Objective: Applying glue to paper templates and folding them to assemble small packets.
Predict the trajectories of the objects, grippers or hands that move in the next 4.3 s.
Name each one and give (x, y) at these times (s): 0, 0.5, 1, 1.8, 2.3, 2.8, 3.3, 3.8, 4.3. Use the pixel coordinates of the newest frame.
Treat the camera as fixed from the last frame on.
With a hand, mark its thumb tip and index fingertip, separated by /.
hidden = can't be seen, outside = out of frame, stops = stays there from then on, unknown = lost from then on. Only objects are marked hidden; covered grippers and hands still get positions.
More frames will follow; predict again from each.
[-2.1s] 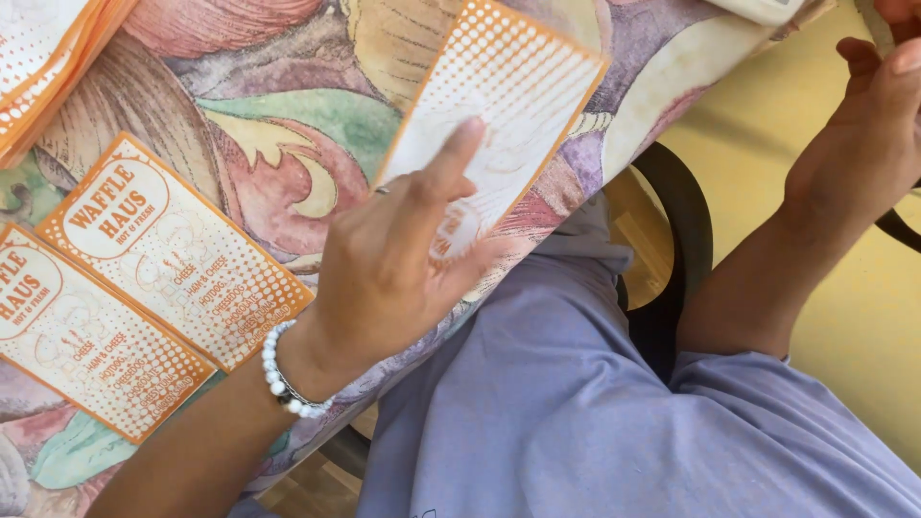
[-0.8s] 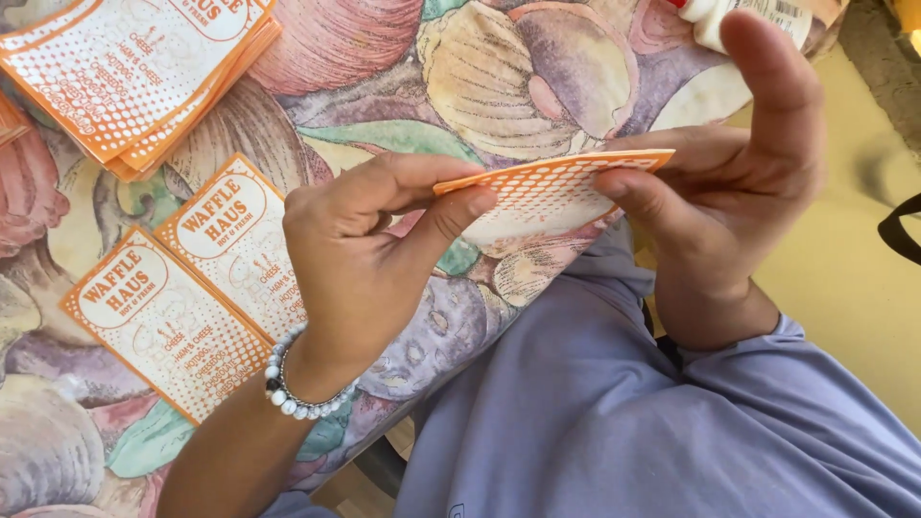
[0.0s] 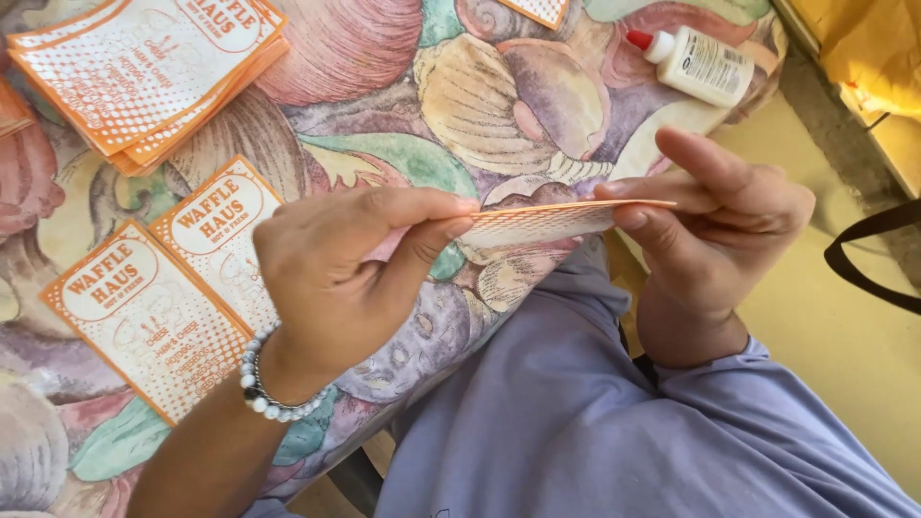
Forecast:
orange and white Waffle Haus paper packet: (554, 223) (493, 209) (514, 161) (531, 169) (544, 178) (551, 185) (511, 178) (496, 175) (506, 186)
left hand: (463, 216)/(461, 211) (438, 236)/(438, 220) (374, 182)/(379, 148) (421, 159)/(404, 150) (407, 150)/(408, 170) (408, 156)/(412, 172) (405, 176)/(400, 161) (476, 268)/(447, 195) (470, 271)/(441, 195)
right hand: (622, 206)/(672, 126) (512, 187)/(521, 175) (537, 170)/(608, 3) (599, 109)/outside (640, 93)/outside (652, 99)/(729, 12) (533, 93)/(535, 90) (458, 212)/(443, 158) (534, 124)/(531, 99)

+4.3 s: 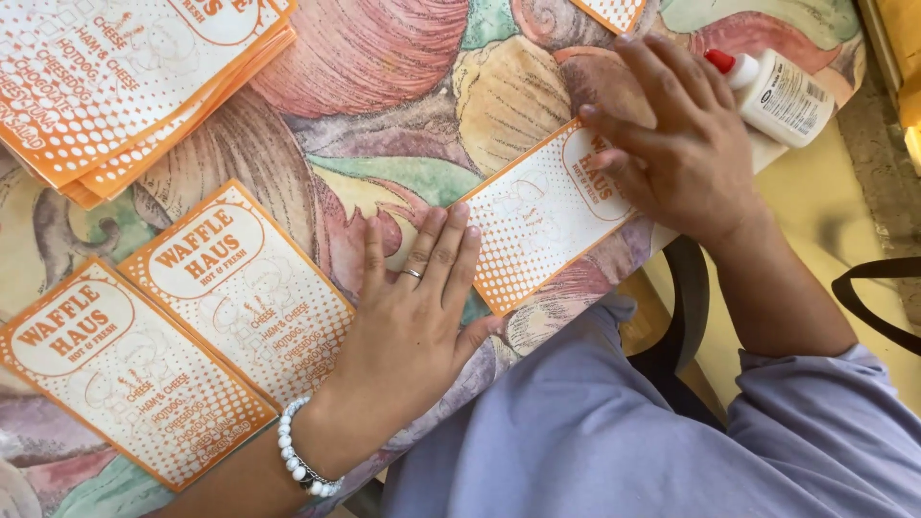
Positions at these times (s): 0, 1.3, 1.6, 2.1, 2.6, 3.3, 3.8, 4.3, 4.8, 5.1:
orange and white Waffle Haus paper packet: (544, 213) (532, 195) (541, 197) (557, 224) (689, 66) outside outside outside hidden hidden
orange and white Waffle Haus paper packet: (247, 299) (247, 299) (247, 299) (247, 299) (247, 299) (375, 262) (415, 245) (488, 209) (483, 186) (484, 192)
left hand: (506, 322)/(477, 230) (505, 218)/(470, 175) (500, 249)/(506, 199) (532, 322)/(511, 231) (523, 390)/(514, 308) (407, 262)/(371, 160) (348, 204)/(342, 165) (403, 191)/(397, 200) (339, 235)/(389, 226) (379, 286)/(410, 248)
right hand: (594, 157)/(585, 115) (621, 264)/(631, 213) (581, 310)/(618, 224) (579, 322)/(648, 221) (741, 143)/outside (494, 203)/(528, 73) (502, 224)/(511, 134) (726, 176)/(583, 171) (587, 166)/(624, 99) (724, 122)/(776, 99)

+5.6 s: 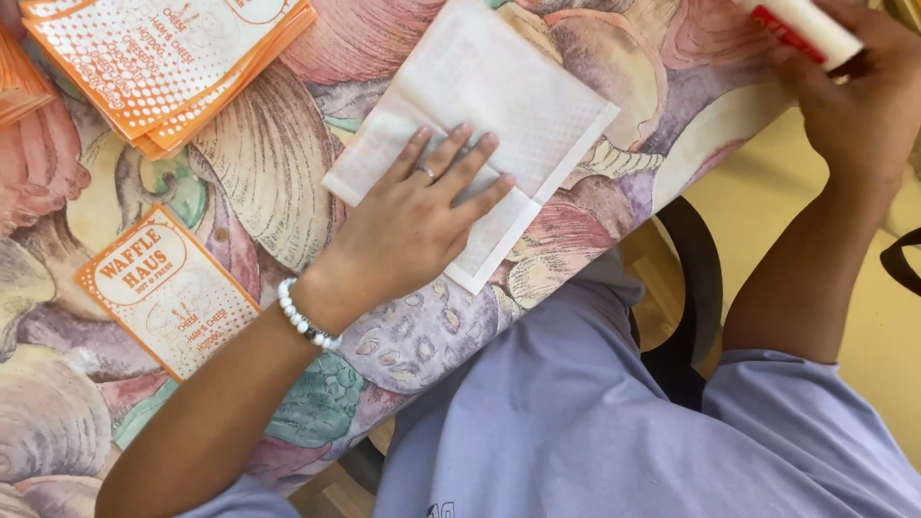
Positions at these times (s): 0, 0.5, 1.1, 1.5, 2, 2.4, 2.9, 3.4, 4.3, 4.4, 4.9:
orange and white Waffle Haus paper packet: (471, 147) (482, 128) (482, 128) (482, 128) (482, 128) (482, 128) (482, 128) (482, 128) (482, 128) (482, 128) (459, 127)
white glue bottle with red cap: (799, 22) (713, 111) (603, 226) (597, 242) (599, 240) (643, 182) (659, 176) (667, 147) (687, 134) (673, 145) (738, 125)
left hand: (473, 218)/(511, 177) (464, 181)/(546, 149) (506, 245)/(538, 185) (504, 245)/(535, 187) (504, 246)/(534, 185) (502, 243)/(533, 181) (504, 249)/(534, 181) (504, 246)/(537, 181) (505, 244)/(536, 182) (504, 244)/(536, 183) (526, 227)/(532, 140)

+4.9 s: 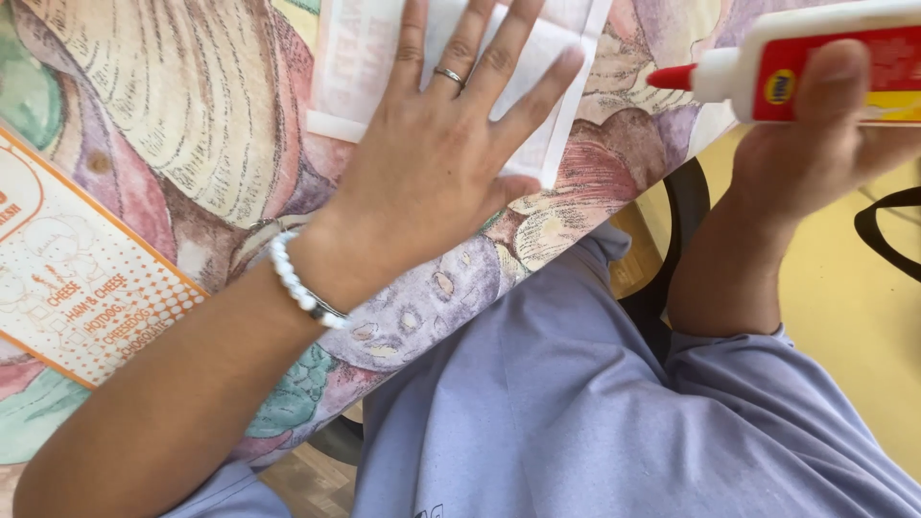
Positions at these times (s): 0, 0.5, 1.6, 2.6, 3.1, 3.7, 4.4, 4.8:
orange and white Waffle Haus paper packet: (460, 32) (460, 4) (481, 34) stops
white glue bottle with red cap: (827, 65) (856, 60) (621, 145) (672, 114) (664, 133) (729, 90) (768, 70) (805, 34)
left hand: (546, 180)/(574, 59) (482, 124)/(498, 28) (452, 168)/(502, 61) (453, 173)/(501, 65) (452, 177)/(501, 65) (450, 174)/(508, 84) (454, 173)/(504, 110) (456, 172)/(506, 111)
right hand: (835, 43)/(893, 31) (879, 44)/outside (572, 140)/(634, 119) (639, 104)/(746, 109) (631, 116)/(753, 130) (699, 70)/(777, 76) (728, 50)/(827, 66) (769, 12)/(868, 27)

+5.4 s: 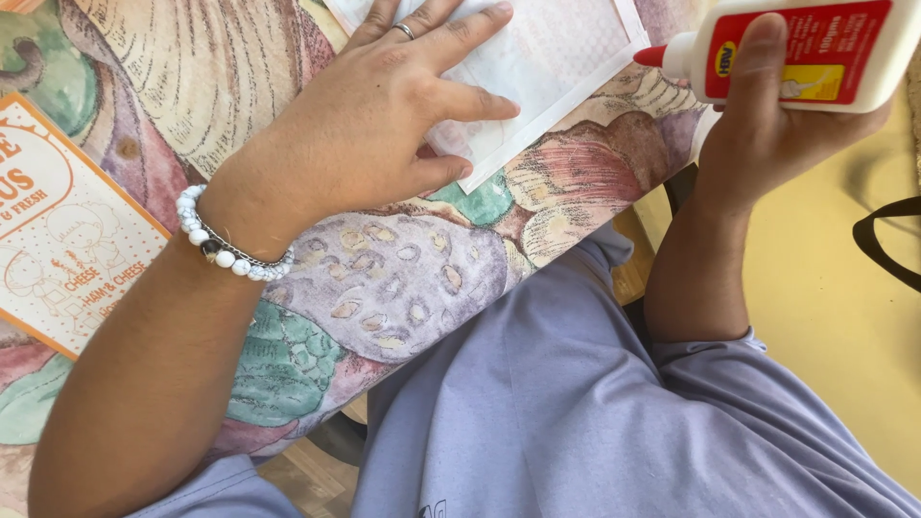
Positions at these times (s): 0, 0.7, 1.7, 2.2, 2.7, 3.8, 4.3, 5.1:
orange and white Waffle Haus paper packet: (489, 36) (489, 36) (489, 36) hidden hidden (575, 61) (617, 147) (666, 209)
orange and white Waffle Haus folded paper template: (46, 237) (46, 237) (46, 237) hidden hidden (110, 246) (75, 290) (75, 290)
white glue bottle with red cap: (796, 52) (595, 176) (588, 176) (843, 31) (823, 28) (857, 7) stops
right hand: (774, 26)/(868, 42) (551, 176)/(676, 169) (545, 174)/(637, 150) (877, 31)/(865, 15) (870, 18)/(914, 4) (649, 97)/outside (719, 141)/outside (749, 191)/(803, 48)

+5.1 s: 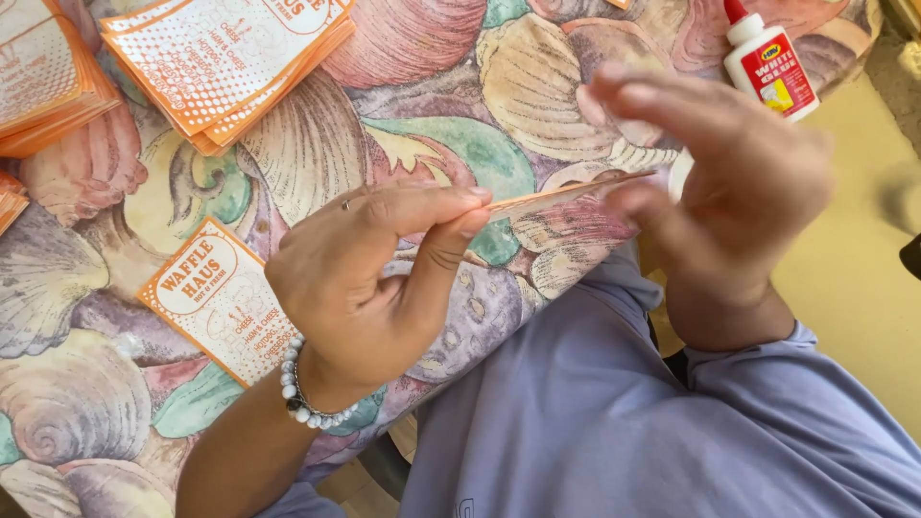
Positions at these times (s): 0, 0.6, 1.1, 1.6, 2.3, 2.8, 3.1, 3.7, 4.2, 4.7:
orange and white Waffle Haus paper packet: (564, 209) (478, 137) (530, 165) (543, 170) (553, 167) (540, 176) (541, 167) (547, 175) (617, 136) hidden
orange and white Waffle Haus folded paper template: (230, 305) (230, 305) (230, 305) (230, 305) (230, 305) (230, 305) (240, 306) (257, 323) (274, 332) (305, 355)
left hand: (473, 209)/(469, 204) (316, 152)/(324, 149) (460, 159)/(447, 154) (432, 139)/(424, 133) (452, 156)/(448, 129) (522, 242)/(496, 168) (508, 268)/(489, 191) (516, 295)/(507, 227) (466, 327)/(468, 263) (312, 313)/(290, 243)
right hand: (596, 188)/(609, 109) (545, 224)/(603, 69) (604, 162)/(652, 4) (649, 103)/(739, 11) (577, 83)/(581, 49) (504, 174)/(491, 141) (550, 120)/(544, 98) (665, 192)/(664, 132) (683, 181)/(748, 94) (727, 32)/outside

